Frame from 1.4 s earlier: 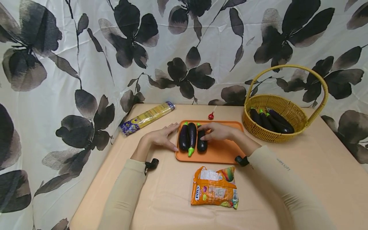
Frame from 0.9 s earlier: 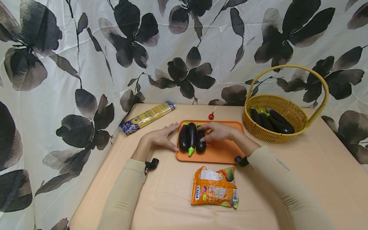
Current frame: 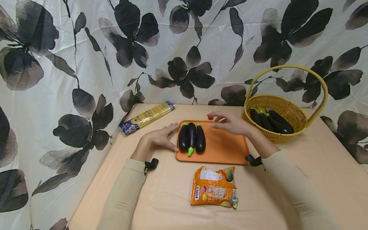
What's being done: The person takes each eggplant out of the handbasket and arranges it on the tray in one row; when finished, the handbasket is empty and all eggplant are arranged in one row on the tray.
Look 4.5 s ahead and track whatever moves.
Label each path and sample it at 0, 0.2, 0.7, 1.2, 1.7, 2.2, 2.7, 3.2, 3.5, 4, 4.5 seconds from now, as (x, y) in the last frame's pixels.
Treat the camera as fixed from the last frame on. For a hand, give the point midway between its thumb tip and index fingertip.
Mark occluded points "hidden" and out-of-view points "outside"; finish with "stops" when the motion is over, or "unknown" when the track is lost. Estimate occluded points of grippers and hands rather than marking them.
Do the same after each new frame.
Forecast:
right hand: (208, 121) (216, 116) (237, 109) (256, 107) (269, 103) (275, 105) (276, 110) (276, 112) stops

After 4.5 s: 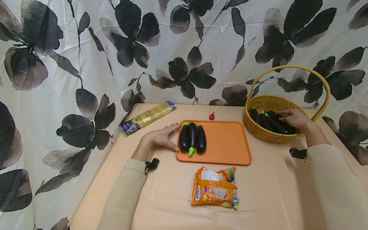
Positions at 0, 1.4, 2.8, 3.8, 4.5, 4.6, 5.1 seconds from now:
long slender dark eggplant: (280, 120) (281, 117) (246, 113) (222, 130) (216, 139) stops
right hand: (280, 116) (278, 109) (246, 108) (220, 128) (212, 136) stops

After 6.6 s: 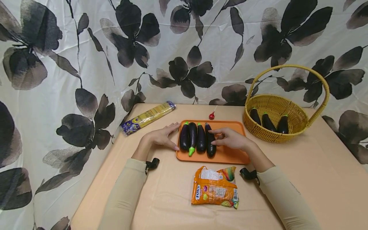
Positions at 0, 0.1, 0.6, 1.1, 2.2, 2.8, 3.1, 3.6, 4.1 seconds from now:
right hand: (209, 138) (209, 138) (212, 134) (222, 120) (264, 107) (275, 112) (277, 116) (280, 118) (277, 120)

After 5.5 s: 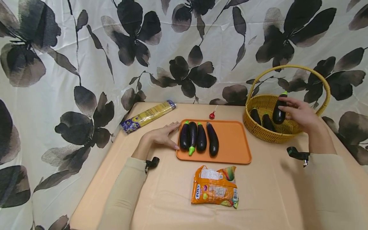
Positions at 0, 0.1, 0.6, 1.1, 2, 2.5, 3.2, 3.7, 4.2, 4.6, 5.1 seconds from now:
plump dark eggplant with green stem: (280, 109) (278, 106) (265, 106) (255, 110) (237, 120) (230, 130) (225, 138) stops
right hand: (279, 102) (278, 99) (266, 100) (255, 106) (235, 117) (226, 127) (220, 135) (219, 136) (218, 136) (218, 136) (221, 134)

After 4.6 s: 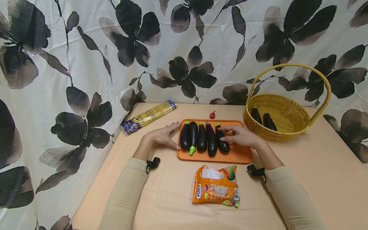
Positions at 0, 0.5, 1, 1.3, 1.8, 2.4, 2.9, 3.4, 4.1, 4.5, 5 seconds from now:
dark eggplant with green stem: (270, 122) (270, 122) (270, 122) (270, 122) (270, 122) (270, 122) (269, 120) (270, 119) (270, 115) (275, 108) (272, 103)
right hand: (219, 135) (221, 133) (233, 118) (247, 110) (260, 110) (266, 113) (267, 115) (266, 117) (268, 111) (275, 102) (274, 99)

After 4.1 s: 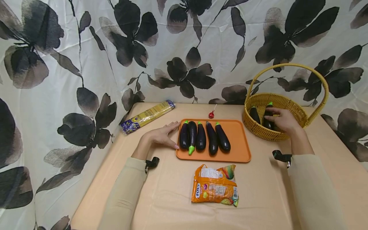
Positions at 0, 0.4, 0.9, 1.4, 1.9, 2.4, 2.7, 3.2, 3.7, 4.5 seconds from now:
dark eggplant with green stem: (269, 117) (273, 110) (271, 105) (251, 109) (237, 124) (235, 133) (234, 136) (232, 138) (232, 138) (229, 138)
right hand: (266, 112) (273, 103) (272, 100) (252, 105) (234, 121) (230, 130) (229, 132) (227, 133) stops

